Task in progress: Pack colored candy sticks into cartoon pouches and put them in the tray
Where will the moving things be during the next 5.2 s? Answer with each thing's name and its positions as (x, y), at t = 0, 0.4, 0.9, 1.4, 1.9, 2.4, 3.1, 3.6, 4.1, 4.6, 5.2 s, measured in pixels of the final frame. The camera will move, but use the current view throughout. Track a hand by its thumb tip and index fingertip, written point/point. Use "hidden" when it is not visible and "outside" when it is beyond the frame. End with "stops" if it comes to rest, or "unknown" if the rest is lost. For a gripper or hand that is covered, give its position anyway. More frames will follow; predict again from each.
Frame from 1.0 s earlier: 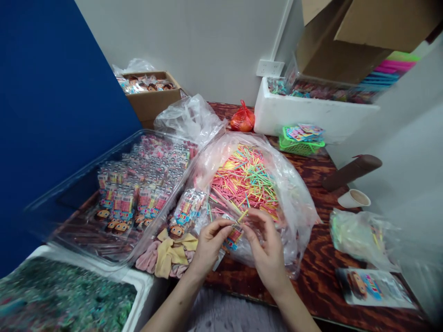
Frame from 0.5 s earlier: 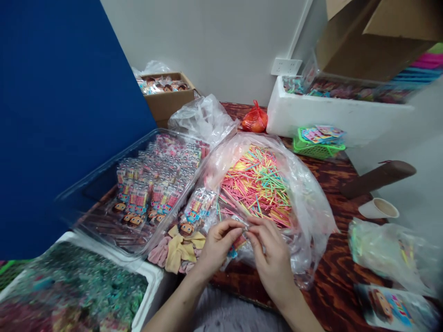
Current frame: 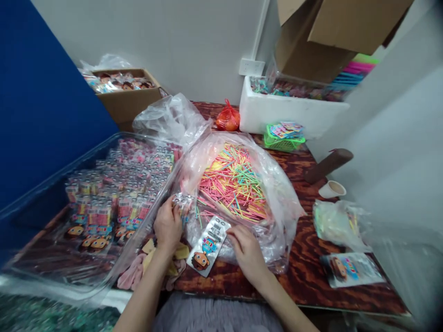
cartoon pouch: (176, 211) (175, 214) (175, 215) (174, 220) stops
cartoon pouch: (208, 245) (208, 245) (208, 245) (208, 245) (208, 245) (208, 245) (208, 245) (208, 245) (208, 245) (214, 242) (219, 240)
left hand: (177, 206)/(175, 197) (187, 214)/(185, 202) (191, 217)/(191, 206) (212, 226)/(221, 216) (221, 217)/(225, 217) (215, 220)/(219, 221) (220, 224)/(222, 214) (219, 227)/(223, 221) (214, 228)/(218, 221) (233, 224)/(231, 202) (216, 236)/(212, 224)
right hand: (233, 233)/(227, 235) (253, 216)/(249, 214) (248, 219)/(245, 217) (250, 217)/(247, 220) (231, 214)/(230, 212) (226, 206)/(224, 205) (242, 212)/(241, 211) (239, 215)/(234, 217) (234, 209)/(236, 211) (233, 218)/(231, 217) (236, 219)/(231, 218)

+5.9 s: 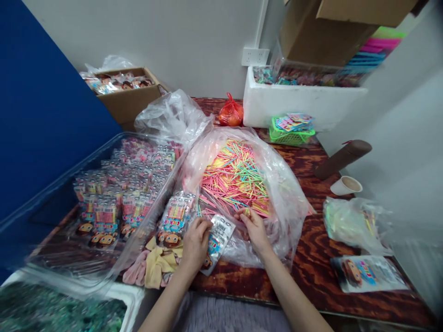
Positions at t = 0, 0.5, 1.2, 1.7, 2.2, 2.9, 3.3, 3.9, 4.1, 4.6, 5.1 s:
bunch of pink, yellow and green candy sticks: (244, 213) hidden hidden (239, 206) (241, 215) (236, 207) (235, 216) (247, 217) (236, 219) (225, 222) (225, 220)
left hand: (207, 228)/(213, 228) (203, 224)/(206, 224) (200, 224)/(204, 225) (204, 225)/(207, 227) (210, 226)/(213, 231) (219, 237)/(218, 244) (216, 236)/(218, 238) (215, 239)/(222, 239) (214, 240)/(222, 240) (211, 241)/(218, 244) (212, 243)/(217, 246)
right hand: (241, 214)/(238, 213) (248, 211)/(243, 215) (227, 200)/(224, 199) (233, 209)/(232, 205) (236, 216)/(232, 217) (242, 196)/(234, 199) (243, 208)/(237, 211) (245, 209)/(237, 215) (229, 217)/(224, 222) (220, 215)/(219, 222) (222, 211)/(220, 216)

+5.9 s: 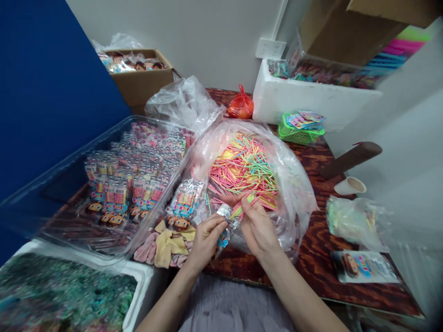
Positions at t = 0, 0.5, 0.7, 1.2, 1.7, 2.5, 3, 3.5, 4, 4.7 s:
cartoon pouch: (224, 231) (222, 232) (220, 232) (219, 233) (218, 233) (188, 196) (181, 206) stops
bunch of pink, yellow and green candy sticks: (243, 206) (231, 217) (224, 223) (222, 229) hidden hidden hidden hidden hidden (187, 197)
bunch of yellow candy sticks: hidden hidden hidden hidden hidden hidden hidden hidden (230, 149) (238, 190)
left hand: (226, 223)/(227, 231) (226, 222)/(230, 218) (224, 221)/(225, 215) (221, 218)/(225, 216) (221, 226)/(222, 220) (189, 190)/(187, 178) (210, 169)/(216, 163) (210, 174)/(211, 163) (212, 177)/(213, 167) (231, 193)/(230, 177)
right hand: (244, 198)/(241, 200) (233, 216)/(232, 197) (239, 217)/(235, 204) (229, 223)/(228, 228) (229, 227)/(217, 227) (227, 199)/(221, 198) (223, 153)/(221, 154) (220, 152)/(219, 153) (231, 153)/(229, 156) (236, 195)/(234, 194)

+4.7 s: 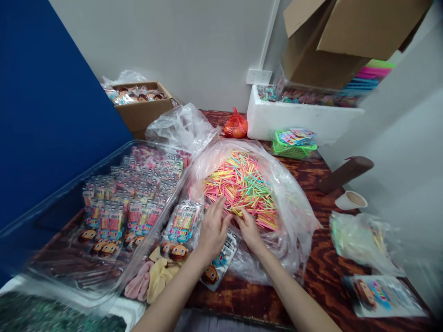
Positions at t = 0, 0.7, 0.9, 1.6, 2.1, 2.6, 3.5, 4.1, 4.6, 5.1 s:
bunch of yellow candy sticks: (236, 211) (242, 218) (246, 213) (256, 223) (255, 230) (253, 233) (248, 236) (256, 215) (241, 228) (226, 245)
left hand: (228, 215)/(227, 199) (226, 230)/(227, 221) (224, 248)/(221, 232) (214, 239)/(217, 238) (213, 236)/(212, 244) (210, 235)/(210, 237) (213, 237)/(216, 240) (223, 245)/(228, 248) (222, 246)/(229, 246) (221, 248)/(226, 244)
right hand: (234, 217)/(232, 215) (238, 218)/(234, 218) (242, 213)/(239, 215) (250, 224)/(247, 222) (251, 230)/(245, 230) (248, 232)/(241, 230) (242, 235)/(236, 234) (255, 211)/(250, 211) (239, 224)/(235, 227) (232, 242)/(226, 235)

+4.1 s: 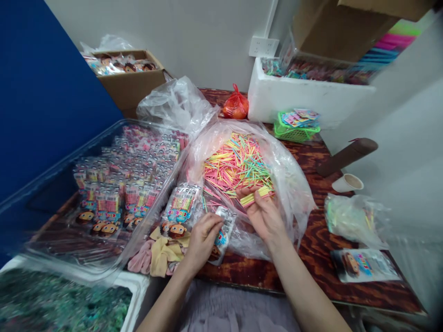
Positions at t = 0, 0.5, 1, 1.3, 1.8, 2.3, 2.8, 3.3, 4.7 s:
cartoon pouch: (220, 235) (218, 237) (216, 239) (214, 239) (212, 237) (216, 239) (213, 240) (213, 237) (182, 211)
bunch of yellow candy sticks: (255, 196) (240, 208) (225, 224) (217, 230) (214, 227) (220, 230) (218, 231) (216, 230) (189, 206)
yellow candy stick: hidden hidden hidden hidden (237, 205) (235, 213) (236, 214) (219, 225) hidden
left hand: (221, 224)/(226, 227) (221, 225)/(227, 225) (219, 226)/(224, 223) (212, 226)/(217, 224) (206, 224)/(212, 224) (214, 228)/(219, 232) (212, 227)/(218, 230) (212, 224)/(217, 228) (193, 217)/(191, 200)
right hand: (255, 192)/(249, 192) (238, 204)/(234, 207) (230, 221)/(224, 215) (229, 214)/(222, 200) (236, 197)/(238, 195) (240, 208)/(246, 204) (242, 209)/(249, 206) (227, 213)/(229, 213) (223, 155)/(223, 156)

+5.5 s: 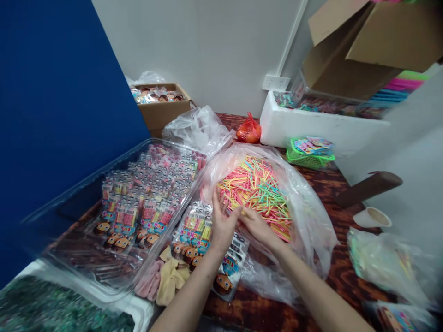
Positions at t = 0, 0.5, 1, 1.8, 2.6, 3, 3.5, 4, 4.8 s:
bunch of yellow candy sticks: (237, 209) (250, 244) (268, 239) (272, 244) (275, 244) (272, 222) (256, 234) (260, 238) (237, 248)
left hand: (238, 206)/(219, 187) (248, 223)/(251, 222) (233, 257)/(229, 240) (234, 245)/(234, 247) (238, 249)/(236, 252) (240, 250)/(241, 254) (238, 249)/(240, 250) (237, 251)/(239, 252) (229, 247)/(232, 245)
right hand: (235, 212)/(235, 218) (239, 239)/(240, 240) (265, 238)/(261, 241) (266, 243)/(261, 244) (267, 243)/(263, 243) (272, 216)/(270, 216) (252, 235)/(248, 239) (256, 237)/(249, 236) (257, 239)/(251, 236)

